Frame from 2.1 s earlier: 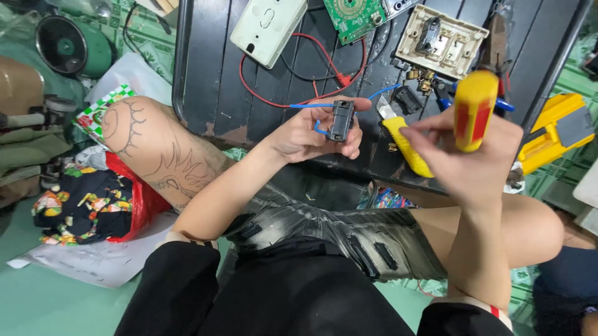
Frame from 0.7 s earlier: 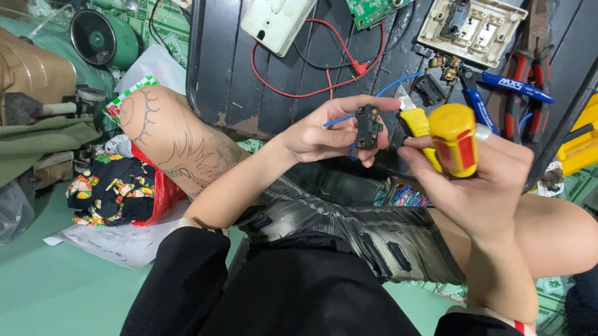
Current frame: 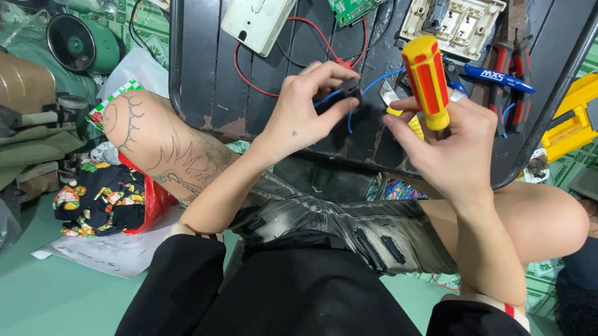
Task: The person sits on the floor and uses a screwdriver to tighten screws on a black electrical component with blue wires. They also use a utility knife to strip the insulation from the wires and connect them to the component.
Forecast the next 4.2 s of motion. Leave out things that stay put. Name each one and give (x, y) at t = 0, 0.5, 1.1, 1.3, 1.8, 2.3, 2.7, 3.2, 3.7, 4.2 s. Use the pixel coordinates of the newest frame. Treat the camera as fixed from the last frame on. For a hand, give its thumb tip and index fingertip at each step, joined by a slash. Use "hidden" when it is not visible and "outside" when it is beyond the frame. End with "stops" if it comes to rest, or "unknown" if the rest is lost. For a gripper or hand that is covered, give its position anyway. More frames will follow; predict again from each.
yellow and red screwdriver: (430, 93) (427, 86) (388, 112) (387, 102) (373, 103) (374, 132) (447, 75) (463, 70) (469, 77) (460, 68)
black electrical component with blue wire: (350, 91) (349, 71) (344, 97) (347, 96) (344, 112) (338, 92) (352, 80) (360, 65) (349, 61) (353, 84)
small brass terminal: hidden hidden hidden hidden hidden (354, 146) (386, 111) (401, 91) (402, 94) (397, 98)
left hand: (356, 101)/(358, 78) (349, 78)/(337, 86) (348, 99)/(357, 87) (354, 95)/(355, 88) (348, 104)/(357, 95) (327, 90)/(337, 83) (348, 83)/(354, 74) (360, 71)/(367, 59) (345, 72)/(351, 62) (344, 93)/(346, 87)
right hand: (389, 115)/(398, 107) (398, 106)/(402, 105) (358, 119)/(382, 108) (352, 115)/(375, 104) (355, 117)/(361, 114) (360, 144)/(364, 139) (386, 120)/(393, 104) (402, 107)/(411, 82) (400, 102)/(409, 81) (393, 108)/(406, 81)

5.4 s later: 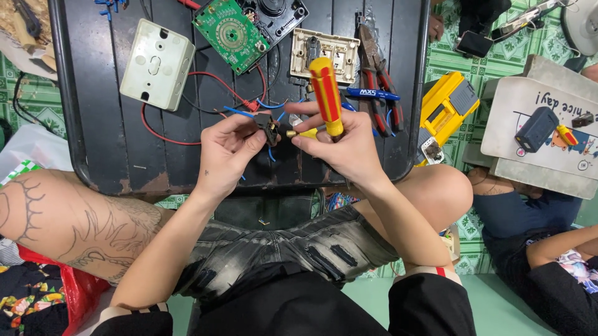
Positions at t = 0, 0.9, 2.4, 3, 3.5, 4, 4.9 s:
yellow and red screwdriver: (330, 107) (335, 120) (312, 123) (309, 132) (314, 126) (341, 127) (398, 103)
small brass terminal: (291, 134) (294, 136) (281, 135) (282, 141) (279, 141) (270, 144) hidden
left hand: (267, 133)/(268, 120) (269, 132)/(270, 119) (273, 139)/(271, 120) (271, 141)/(270, 129) (270, 138)/(277, 124) (260, 142)/(276, 124) (264, 150)/(272, 135)
right hand: (296, 142)/(295, 129) (294, 148)/(298, 136) (283, 138)/(286, 129) (280, 148)/(284, 137) (286, 149)/(291, 139) (312, 140)/(316, 142) (383, 113)/(374, 108)

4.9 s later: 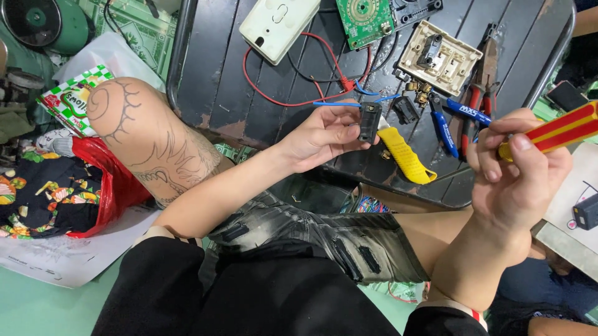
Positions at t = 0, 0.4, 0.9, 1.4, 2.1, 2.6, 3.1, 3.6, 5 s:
yellow and red screwdriver: (549, 133) (442, 147) (447, 120) (428, 99) (407, 84) stops
black electrical component with blue wire: (369, 122) (373, 121) (364, 97) (357, 90) (350, 77) (351, 91) (358, 100) stops
small brass terminal: hidden hidden hidden (359, 106) (380, 112) (397, 117) (383, 123) (383, 124) (371, 121)
left hand: (355, 132)/(366, 121) (355, 124)/(369, 115) (356, 100)/(360, 94) (347, 86)/(351, 78) (338, 84)/(344, 70) (341, 94)/(349, 77) (346, 104)/(356, 88) (345, 108)/(354, 91) (349, 108)/(358, 90)
right hand: (510, 138)/(494, 129) (404, 141)/(408, 141) (417, 126)/(414, 124) (429, 117)/(443, 94) (349, 130)/(352, 125) (394, 120)/(393, 110) (372, 131)/(390, 116) (375, 128)/(397, 110) (375, 124)/(376, 119)

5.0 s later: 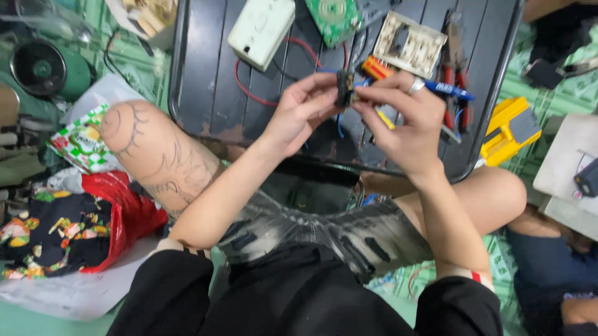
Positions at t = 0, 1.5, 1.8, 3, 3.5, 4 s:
black electrical component with blue wire: (344, 89) (349, 93) (352, 110) (344, 134) (344, 114) (323, 101)
left hand: (335, 93)/(341, 78) (344, 98)/(345, 80) (347, 109)/(347, 89) (340, 139)/(342, 120) (337, 124)/(338, 106) (320, 106)/(326, 96)
right hand: (358, 96)/(358, 90) (352, 108)/(353, 100) (352, 129)/(359, 120) (342, 146)/(345, 149) (341, 148)/(347, 153) (332, 143)/(320, 143)

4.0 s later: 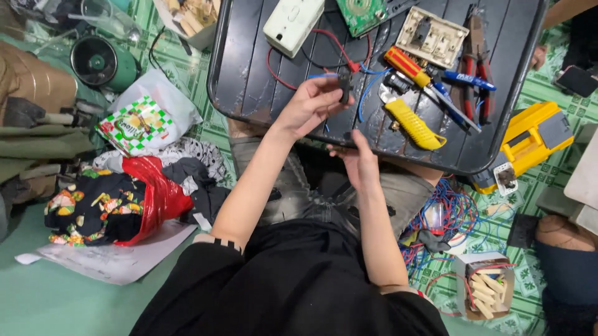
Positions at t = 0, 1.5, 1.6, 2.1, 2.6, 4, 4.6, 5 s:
black electrical component with blue wire: (345, 88) (394, 66) (393, 69) (395, 82) (394, 82) (384, 57) (391, 65) (393, 63)
small brass terminal: hidden hidden hidden hidden hidden hidden (430, 71) (416, 77)
left hand: (341, 93)/(348, 83) (389, 76)/(397, 58) (390, 81)/(396, 63) (395, 87)/(400, 64) (394, 92)/(395, 62) (381, 63)/(377, 50) (383, 76)/(385, 53) (383, 74)/(390, 51)
right hand: (351, 132)/(340, 132) (400, 74)/(404, 74) (402, 77)/(397, 79) (385, 107)/(393, 80) (384, 102)/(392, 80) (419, 74)/(413, 62) (413, 77)/(429, 63) (409, 77)/(429, 68)

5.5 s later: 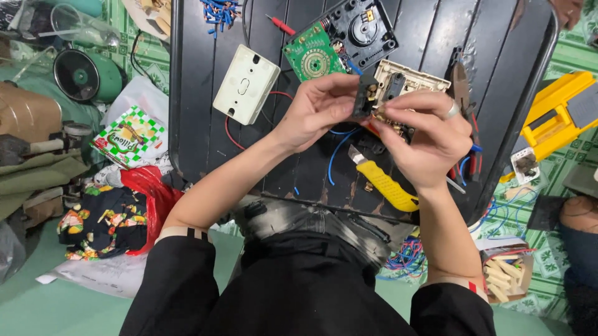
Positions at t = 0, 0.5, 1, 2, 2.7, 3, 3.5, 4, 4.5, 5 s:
left hand: (351, 109)/(362, 81) (358, 111)/(364, 86) (361, 106)/(367, 82) (354, 102)/(364, 81) (360, 114)/(356, 85) (361, 110)/(356, 84) (358, 109)/(359, 86) (361, 114)/(362, 90) (356, 106)/(358, 86) (354, 108)/(351, 93)
right hand: (372, 116)/(387, 114) (366, 114)/(384, 110) (368, 111)/(371, 113) (366, 112)/(372, 113) (368, 114)/(372, 107) (363, 112)/(373, 102) (365, 111)/(371, 110) (363, 114)/(376, 113) (370, 112)/(389, 88) (374, 108)/(377, 87)

